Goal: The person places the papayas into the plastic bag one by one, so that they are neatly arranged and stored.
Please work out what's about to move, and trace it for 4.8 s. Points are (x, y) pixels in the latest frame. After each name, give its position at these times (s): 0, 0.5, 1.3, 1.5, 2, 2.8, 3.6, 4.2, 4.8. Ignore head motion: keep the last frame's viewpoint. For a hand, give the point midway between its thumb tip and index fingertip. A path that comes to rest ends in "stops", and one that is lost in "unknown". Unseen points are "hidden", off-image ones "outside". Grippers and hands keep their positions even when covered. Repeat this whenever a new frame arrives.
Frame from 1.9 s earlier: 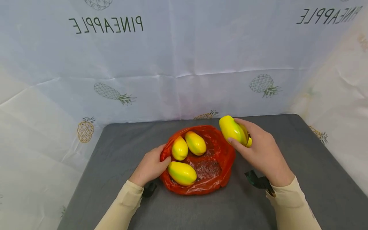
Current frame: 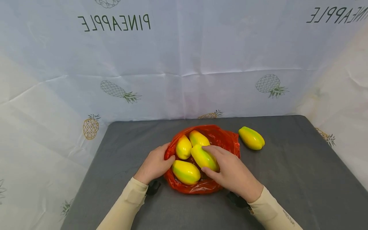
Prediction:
yellow-green papaya: (205, 158) (204, 165) stops
right hand: (202, 160) (202, 167) (201, 169) (201, 169) (200, 168) (215, 145) (249, 129) (251, 133) (250, 134)

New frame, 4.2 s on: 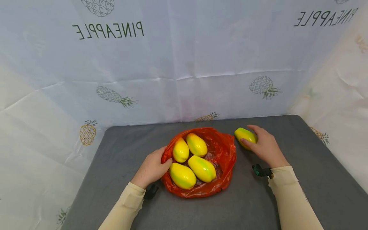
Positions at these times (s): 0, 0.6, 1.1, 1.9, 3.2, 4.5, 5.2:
yellow-green papaya: (246, 138) (246, 137) (246, 137) (246, 137) (245, 137) (244, 132) (242, 131)

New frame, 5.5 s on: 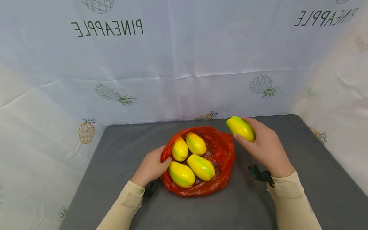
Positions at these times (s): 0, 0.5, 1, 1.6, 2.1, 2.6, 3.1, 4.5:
yellow-green papaya: (240, 129) (222, 132) (210, 138) (210, 140) (210, 142) (211, 142) (211, 143) (211, 146)
right hand: (239, 127) (220, 131) (208, 137) (208, 139) (209, 141) (211, 142) (211, 144) (212, 148)

